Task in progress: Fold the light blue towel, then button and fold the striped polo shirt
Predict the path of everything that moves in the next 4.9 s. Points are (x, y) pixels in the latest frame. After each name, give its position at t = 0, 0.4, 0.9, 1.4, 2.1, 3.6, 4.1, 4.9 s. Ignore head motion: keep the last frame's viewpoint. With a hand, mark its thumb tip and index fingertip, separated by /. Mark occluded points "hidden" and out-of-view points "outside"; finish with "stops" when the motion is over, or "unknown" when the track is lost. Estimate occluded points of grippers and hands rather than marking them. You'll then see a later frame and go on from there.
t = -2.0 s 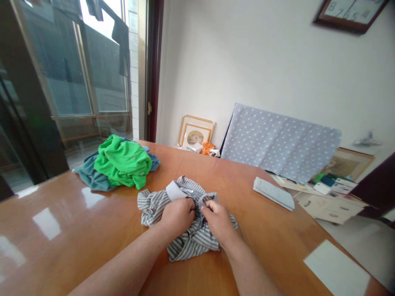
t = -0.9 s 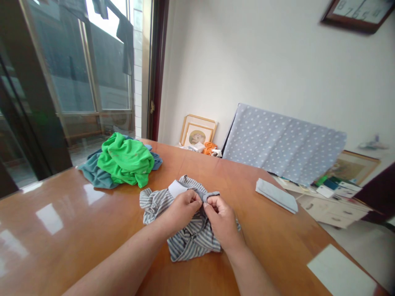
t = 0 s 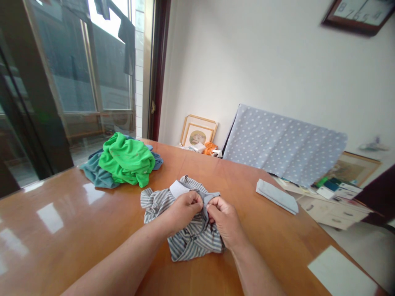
left hand: (204, 206)/(202, 208) (202, 210)/(202, 209) (200, 209)/(199, 208) (197, 209)/(197, 199) (198, 212)/(199, 202) (197, 209)/(195, 199) (196, 209)/(193, 198) (196, 213)/(198, 201)
right hand: (208, 206)/(208, 210) (208, 208)/(209, 212) (205, 210)/(204, 213) (204, 212)/(202, 214) (205, 213)/(204, 215) (200, 215)/(201, 215) (201, 214)/(203, 213) (208, 205)/(207, 211)

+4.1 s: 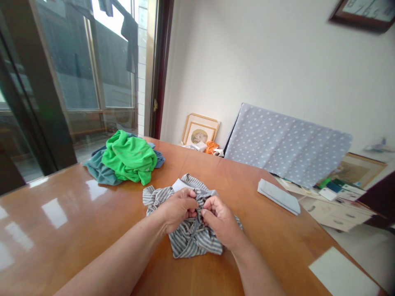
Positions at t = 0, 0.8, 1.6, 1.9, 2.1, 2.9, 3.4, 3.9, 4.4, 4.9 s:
left hand: (198, 207)/(195, 196) (197, 211)/(200, 200) (188, 193)/(191, 183) (192, 195)/(194, 195) (194, 194)/(193, 196) (206, 205)/(207, 209) (205, 209)/(205, 210) (202, 209)/(205, 211) stops
right hand: (203, 212)/(205, 211) (209, 204)/(209, 209) (213, 199)/(211, 197) (216, 199)/(213, 198) (216, 200)/(213, 199) (212, 203)/(209, 204) (211, 204)/(208, 207) (212, 206)/(210, 209) (212, 207)/(210, 210) (212, 205)/(213, 207)

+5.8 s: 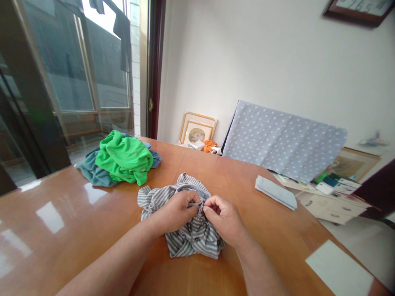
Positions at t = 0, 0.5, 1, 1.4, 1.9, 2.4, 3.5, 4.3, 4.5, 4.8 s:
left hand: (195, 210)/(199, 209) (194, 212)/(200, 210) (198, 210)/(199, 207) (197, 209)/(197, 203) (196, 210)/(196, 199) (194, 213)/(196, 201) (194, 214)/(199, 204) (192, 212)/(196, 203) (192, 206)/(195, 200) (202, 203)/(200, 209)
right hand: (206, 209)/(205, 211) (206, 208)/(205, 212) (206, 211)/(203, 213) (205, 215)/(202, 216) (205, 216)/(202, 218) (203, 213)/(201, 210) (204, 214)/(203, 215) (203, 213)/(197, 206) (204, 210)/(203, 211) (209, 200)/(209, 203)

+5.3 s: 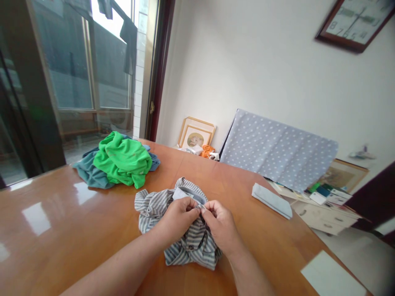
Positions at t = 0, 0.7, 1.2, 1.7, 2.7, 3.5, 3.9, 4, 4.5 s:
left hand: (202, 210)/(199, 214) (199, 213)/(200, 212) (203, 212)/(200, 213) (201, 211)/(199, 214) (195, 218)/(198, 213) (199, 215)/(198, 214) (198, 214)/(197, 213) stops

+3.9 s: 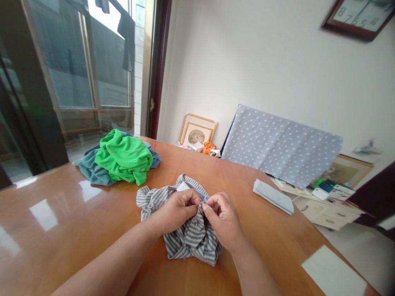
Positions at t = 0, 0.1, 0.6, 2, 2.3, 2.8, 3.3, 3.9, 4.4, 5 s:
left hand: (199, 210)/(198, 209) (198, 209)/(197, 209) (197, 208)/(197, 208) (196, 212)/(197, 204) (197, 211)/(196, 204) (198, 211)/(197, 204) (197, 214)/(198, 205) (198, 213)/(197, 204) (200, 212)/(196, 203) (198, 207)/(193, 198)
right hand: (206, 206)/(206, 208) (206, 206)/(206, 210) (205, 208)/(202, 209) (203, 214)/(203, 216) (203, 214)/(203, 214) (203, 214)/(204, 214) (203, 216)/(204, 217) (203, 215)/(204, 216) (202, 213)/(204, 215) (203, 205)/(204, 209)

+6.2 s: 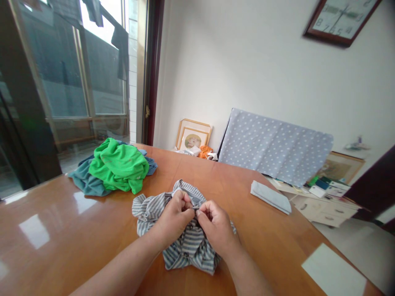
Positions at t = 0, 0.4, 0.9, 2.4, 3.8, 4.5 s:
grey and white striped polo shirt: (190, 233) (191, 235) (192, 238) (188, 234) (183, 224) (177, 226)
left hand: (193, 213)/(190, 205) (193, 214)/(191, 208) (191, 215)/(196, 207) (189, 213)/(190, 217) (171, 180)/(169, 187) (170, 181)/(166, 189)
right hand: (199, 212)/(200, 216) (199, 210)/(201, 217) (202, 207)/(205, 217) (211, 217)/(209, 220) (209, 206)/(209, 210) (193, 230)/(186, 227)

